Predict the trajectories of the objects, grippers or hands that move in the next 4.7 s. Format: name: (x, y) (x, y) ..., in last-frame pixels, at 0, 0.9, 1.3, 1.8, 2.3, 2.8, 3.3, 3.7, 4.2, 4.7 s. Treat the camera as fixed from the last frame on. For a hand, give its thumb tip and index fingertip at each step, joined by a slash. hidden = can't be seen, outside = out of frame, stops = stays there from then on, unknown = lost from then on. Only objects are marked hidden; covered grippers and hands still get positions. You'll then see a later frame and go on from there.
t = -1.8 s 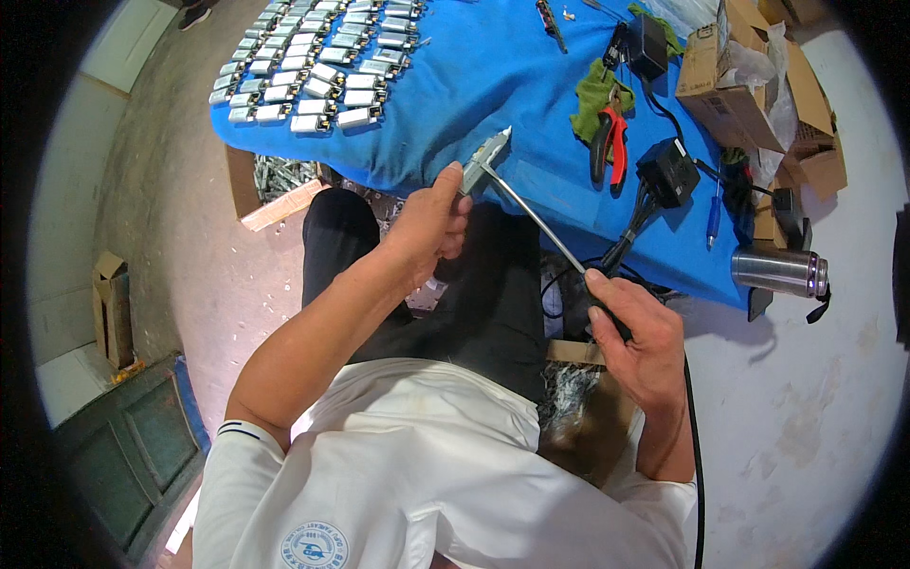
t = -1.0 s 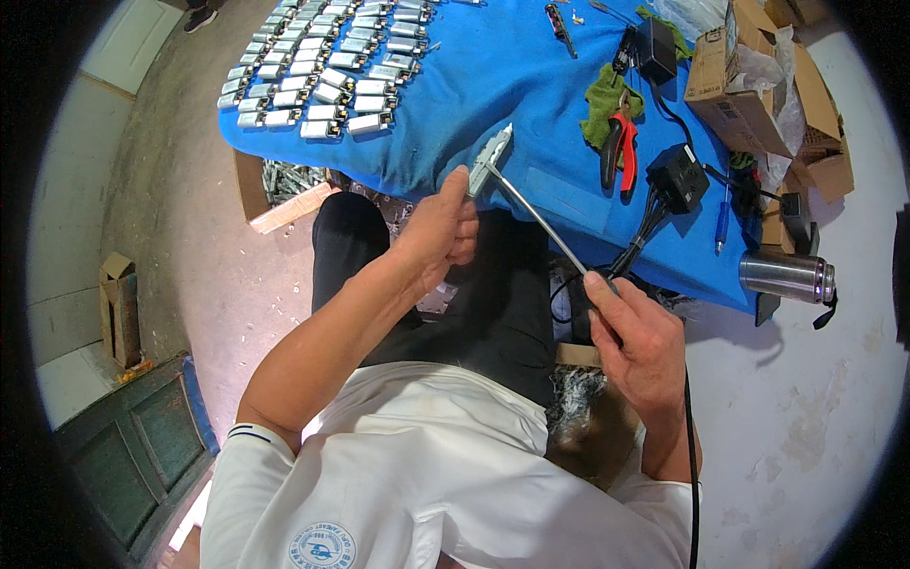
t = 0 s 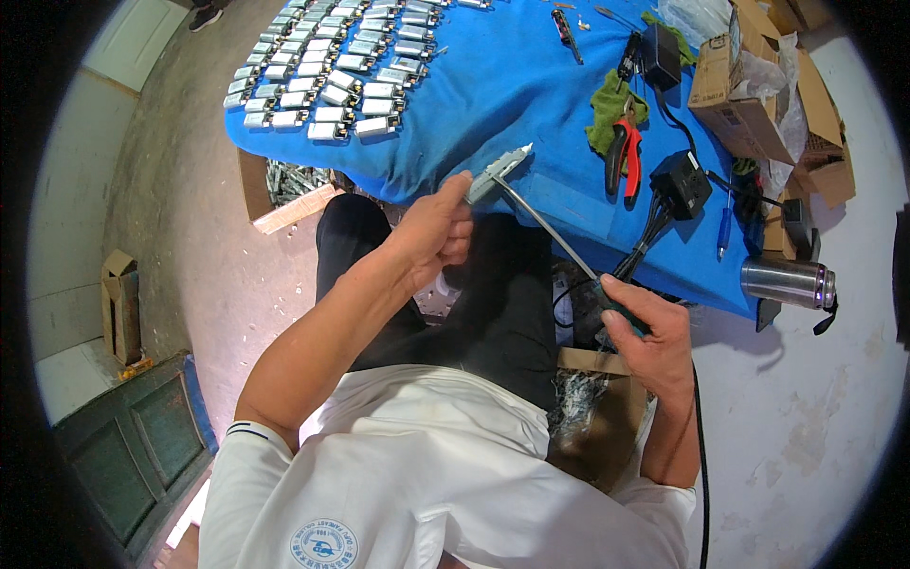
long screwdriver with teal handle: (582, 265) (576, 268) (574, 263) (577, 258) (575, 278) (577, 278) (572, 272) (570, 266) (547, 274) (576, 281)
right hand: (611, 317)/(608, 280) (604, 319)/(603, 284) (602, 310)/(601, 276) (603, 306)/(600, 272) (611, 323)/(607, 297) (601, 324)/(602, 298) (597, 312)/(598, 286) (595, 310)/(594, 281) (588, 313)/(581, 287) (605, 327)/(605, 302)

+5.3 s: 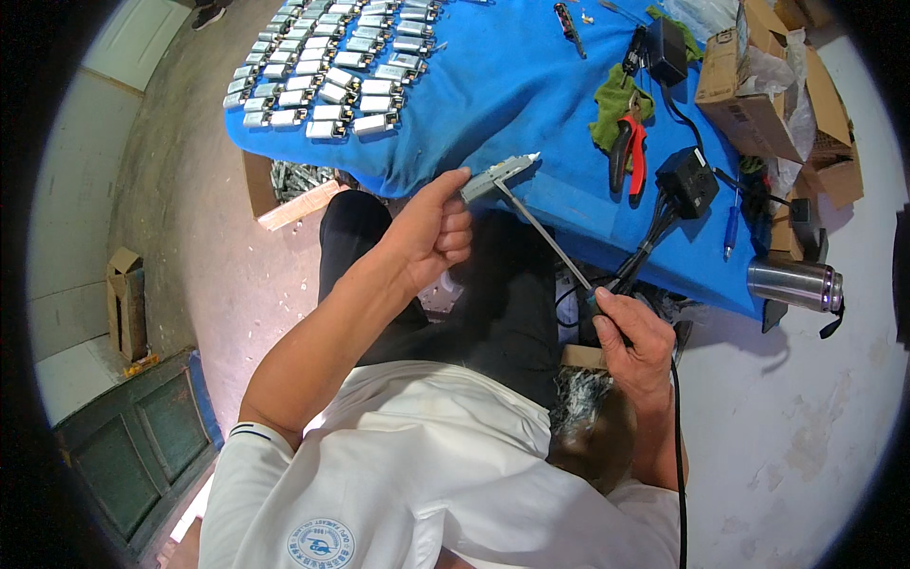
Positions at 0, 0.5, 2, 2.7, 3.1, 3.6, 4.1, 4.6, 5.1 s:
long screwdriver with teal handle: (579, 276) (574, 265) (574, 282) (567, 277) (568, 275) (574, 269) (570, 262) (583, 276) (525, 130)
right hand: (600, 319)/(603, 294) (598, 307)/(599, 281) (598, 327)/(603, 303) (585, 321)/(590, 296) (586, 320)/(590, 293) (596, 316)/(598, 284) (603, 306)/(596, 283) (608, 319)/(614, 285) (544, 196)/(559, 160)

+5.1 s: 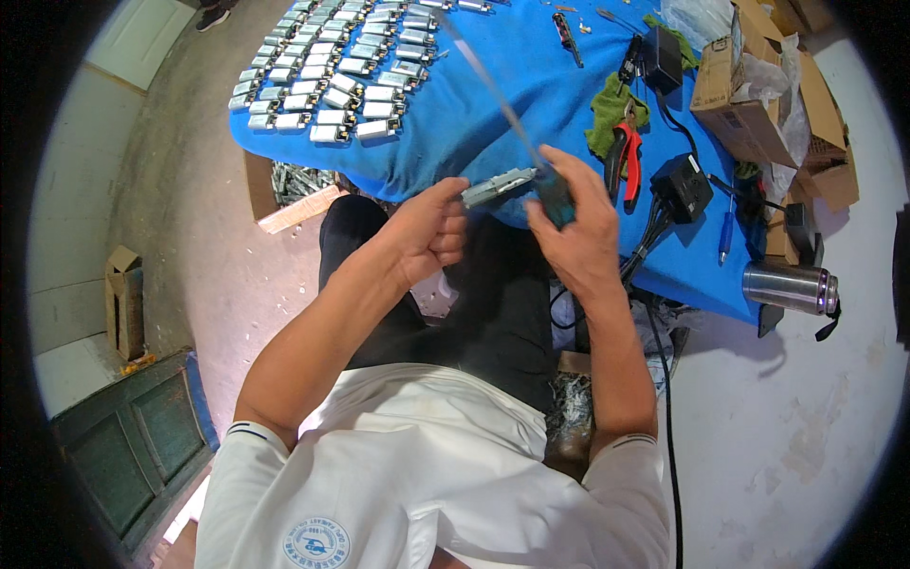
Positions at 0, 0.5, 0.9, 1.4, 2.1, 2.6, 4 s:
long screwdriver with teal handle: (523, 137) (525, 158) (547, 199) (564, 257) (541, 171) (608, 200) (592, 199)
grey metal latch body with white plastic tip: (495, 189) (477, 203) (467, 209) (475, 226) (495, 273) (503, 244) (477, 223)
left hand: (465, 178)/(427, 210) (429, 164)/(429, 218) (479, 210)/(471, 250) (507, 248)/(499, 275) (521, 298)/(495, 314) (499, 268)/(477, 285) (490, 249)/(470, 268)
right hand: (542, 202)/(557, 166) (506, 223)/(531, 198) (488, 245)/(517, 231) (481, 275)/(506, 273) (507, 223)/(516, 218) (534, 215)/(548, 219) (566, 235)/(568, 228)

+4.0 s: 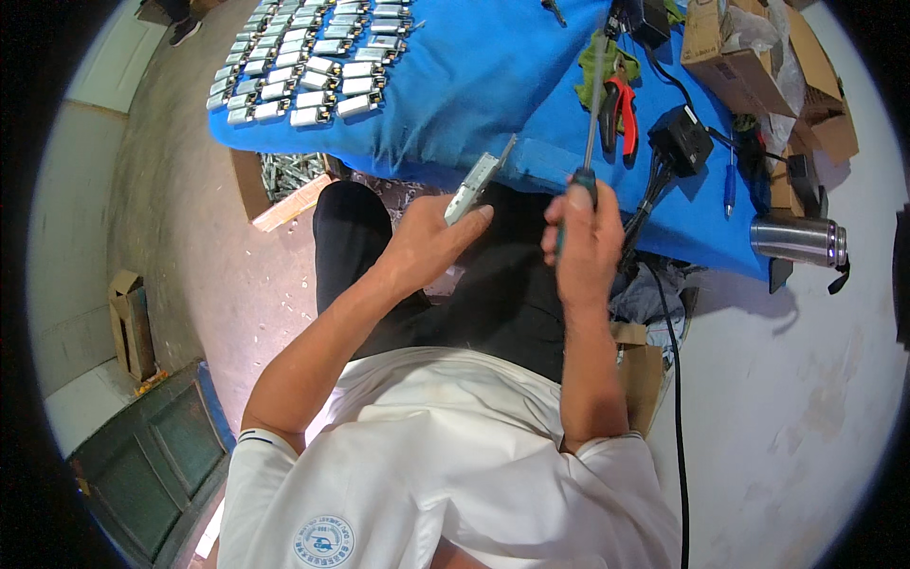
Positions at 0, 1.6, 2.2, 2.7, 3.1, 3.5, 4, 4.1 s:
long screwdriver with teal handle: (589, 154) (550, 251) (551, 265) (546, 260) (552, 246) stops
grey metal latch body with white plastic tip: (471, 189) (477, 160) (481, 157) (478, 158) (475, 151) (477, 155) stops
left hand: (487, 215)/(469, 237) (494, 180)/(475, 212) (493, 178)/(467, 213) (500, 179)/(470, 218) (494, 174)/(469, 213) (493, 185)/(466, 214) stops
right hand: (565, 193)/(566, 186) (593, 315)/(580, 271) (579, 320)/(568, 280) (564, 326)/(566, 276) (589, 297)/(574, 263) (583, 300)/(575, 263) (579, 305)/(577, 262) (577, 308)/(576, 262)

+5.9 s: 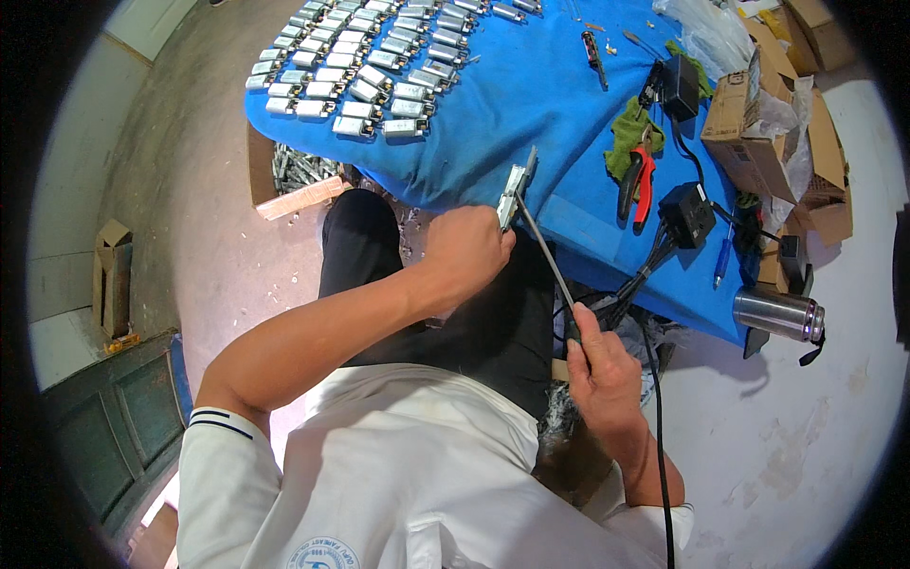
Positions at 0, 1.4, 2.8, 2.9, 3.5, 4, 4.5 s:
long screwdriver with teal handle: (563, 287) (565, 124) (554, 191) stops
grey metal latch body with white plastic tip: (512, 195) (466, 257) (466, 419) (469, 420) (459, 417) (459, 411) (440, 389)
left hand: (509, 234)/(483, 242) (470, 289)/(453, 300) (462, 371)/(459, 400) (464, 368)/(463, 399) (463, 364)/(462, 392) (464, 366)/(467, 392) (441, 345)/(454, 368)
right hand: (573, 349)/(578, 310) (552, 166)/(560, 160) (479, 374)/(474, 353) (478, 372)/(468, 352) (477, 374)/(473, 351) (488, 367)/(485, 344) (492, 375)/(505, 350)

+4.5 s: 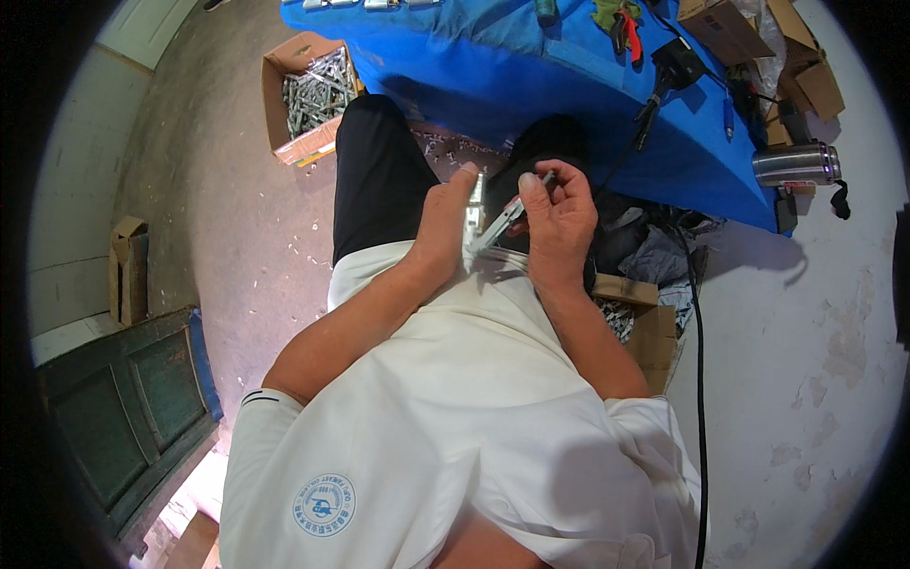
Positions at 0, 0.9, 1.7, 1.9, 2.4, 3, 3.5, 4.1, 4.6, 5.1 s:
grey metal latch body with white plastic tip: (472, 222) (481, 205) (482, 208) (483, 215) (510, 195) (519, 214) (513, 220) (520, 218) (513, 200) (492, 200)
flat metal bracket: (509, 216) hidden (508, 221) (525, 219) (530, 205) (540, 218) (541, 219) (545, 218) (553, 235) hidden
left hand: (469, 165)/(486, 194) (485, 171)/(483, 222) (476, 168)/(485, 206) (475, 161)/(491, 194) (515, 210)/(508, 240) (525, 228)/(500, 259) (504, 202)/(484, 258) (516, 202)/(491, 258) (504, 187)/(487, 245) (480, 172)/(475, 235)
right hand: (527, 181)/(536, 162) (513, 268)/(523, 249) (530, 224)/(518, 245) (548, 211)/(518, 226) (530, 222)/(522, 225) (536, 229)/(523, 222) (534, 231)/(543, 207) (553, 230)/(552, 221) (563, 241)/(544, 231) (653, 321)/(657, 316)

